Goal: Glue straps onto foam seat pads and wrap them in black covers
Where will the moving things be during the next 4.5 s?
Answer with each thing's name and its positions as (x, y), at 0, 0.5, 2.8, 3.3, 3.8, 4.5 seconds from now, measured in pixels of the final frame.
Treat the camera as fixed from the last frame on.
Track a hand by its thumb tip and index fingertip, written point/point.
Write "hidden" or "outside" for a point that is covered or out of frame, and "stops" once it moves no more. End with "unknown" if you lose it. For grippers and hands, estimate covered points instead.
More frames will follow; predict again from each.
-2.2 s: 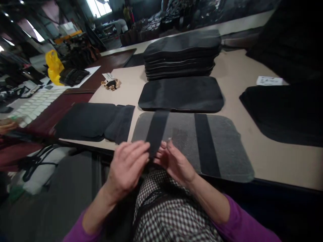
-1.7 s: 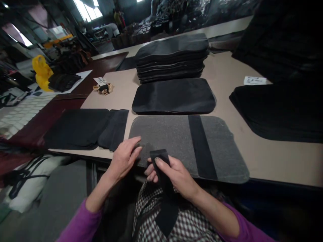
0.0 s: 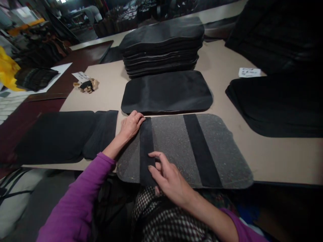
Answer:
right hand: (150, 166)/(147, 157) (152, 167)/(150, 162) outside/(238, 221) unknown

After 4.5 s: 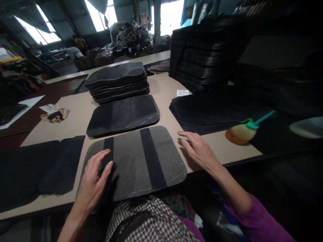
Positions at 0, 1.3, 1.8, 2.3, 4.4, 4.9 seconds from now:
black cover with printed lettering: (215, 108) (215, 108) (215, 108) (215, 108) (158, 116) (136, 154)
left hand: (111, 164)/(110, 152) (120, 129)/(122, 123) (120, 130)/(122, 123) (109, 153)/(111, 144) (86, 133)/(85, 125) (85, 170)/(88, 164)
right hand: (183, 140)/(178, 136) (158, 116)/(160, 116) (179, 118)/(177, 119) (186, 123)/(189, 119) (201, 106)/(205, 103) (168, 155)/(167, 146)

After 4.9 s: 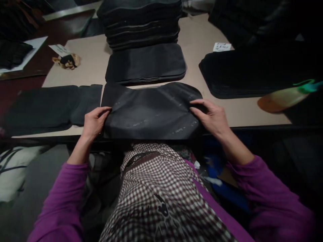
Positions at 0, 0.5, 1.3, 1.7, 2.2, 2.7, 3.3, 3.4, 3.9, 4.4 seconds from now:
left hand: (109, 112)/(111, 109) (112, 117)/(110, 109) (114, 116)/(113, 108) (114, 116)/(113, 108) (116, 117)/(114, 110) (111, 116)/(109, 105) (111, 118)/(108, 108) (110, 118)/(108, 108) (111, 118)/(109, 109) (131, 116)/(128, 101)
right hand: (191, 109)/(192, 101) (188, 106)/(187, 99) (189, 107)/(189, 101) (189, 108)/(189, 102) (189, 108)/(189, 103) (187, 115)/(178, 111) (188, 114)/(182, 110) (188, 113)/(182, 110) (190, 113)/(181, 110) (193, 115)/(180, 109)

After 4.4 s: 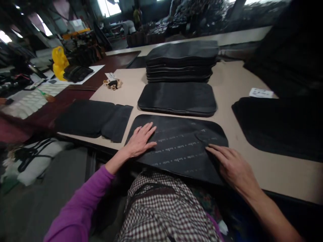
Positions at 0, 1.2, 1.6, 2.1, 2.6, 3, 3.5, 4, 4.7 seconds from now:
black cover with printed lettering: (177, 145) (175, 146) (175, 146) (175, 146) (173, 149) (168, 149) (167, 148) (173, 149) (167, 147)
left hand: (153, 141)/(153, 127) (150, 128)/(148, 116) (151, 158)/(154, 142) (138, 163)/(151, 153) (122, 148)/(119, 138) (124, 138)/(123, 136) (128, 133)/(125, 135) stops
right hand: (220, 158)/(205, 147) (207, 134)/(214, 122) (195, 177)/(195, 156) (220, 183)/(205, 165) (228, 164)/(234, 147) (229, 140)/(228, 150) (224, 143)/(225, 149) (224, 142)/(223, 148) (223, 141)/(228, 150)

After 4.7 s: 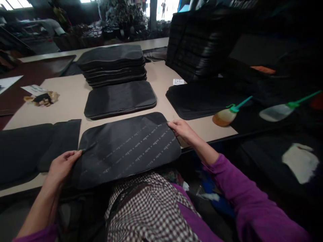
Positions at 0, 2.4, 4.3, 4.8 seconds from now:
left hand: (84, 151)/(81, 154) outside (22, 173)/(28, 166) (17, 160)/(13, 158)

